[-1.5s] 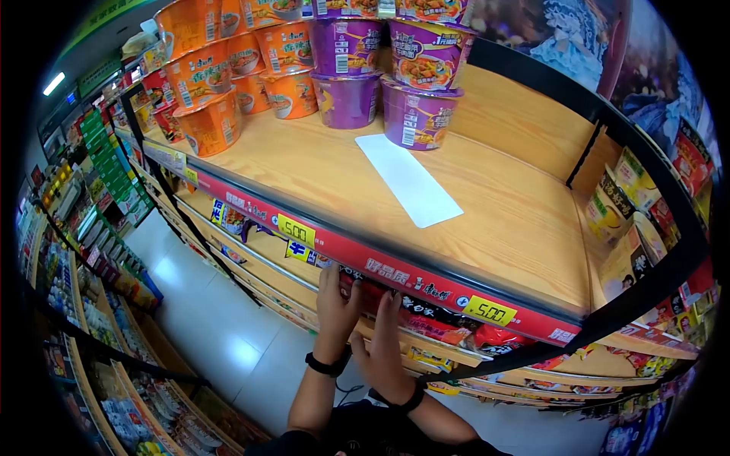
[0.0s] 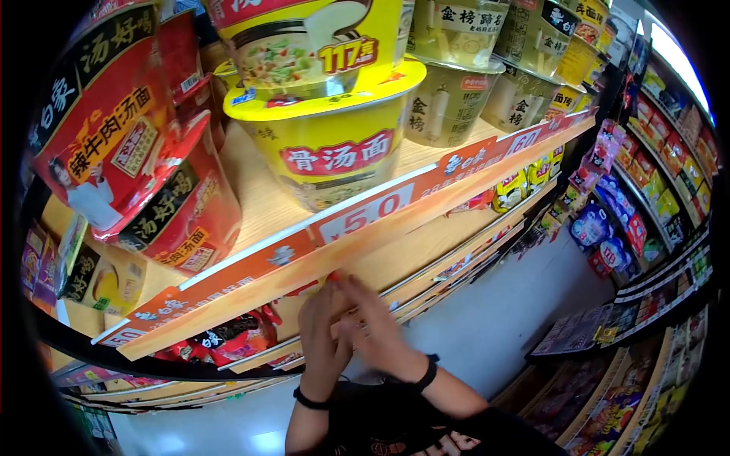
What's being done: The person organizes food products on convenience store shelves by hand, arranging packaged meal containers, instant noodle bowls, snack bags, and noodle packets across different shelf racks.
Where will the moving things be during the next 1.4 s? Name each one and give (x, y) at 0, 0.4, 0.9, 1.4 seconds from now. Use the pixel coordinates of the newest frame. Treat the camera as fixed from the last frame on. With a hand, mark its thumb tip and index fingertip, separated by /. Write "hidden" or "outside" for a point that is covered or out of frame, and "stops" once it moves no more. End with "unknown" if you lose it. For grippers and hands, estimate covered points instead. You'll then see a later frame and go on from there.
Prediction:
red and yellow noodle packet: (471, 204) (441, 217) (411, 229) (398, 296)
red, white and yellow noodle packet: (325, 282) (308, 282) stops
left hand: (345, 313)/(339, 295) (354, 294)/(348, 296) (353, 294)/(347, 301) (371, 328)/(349, 306)
right hand: (346, 320)/(344, 284) (423, 209)/(423, 198) (418, 208)/(415, 195) (445, 282)/(433, 261)

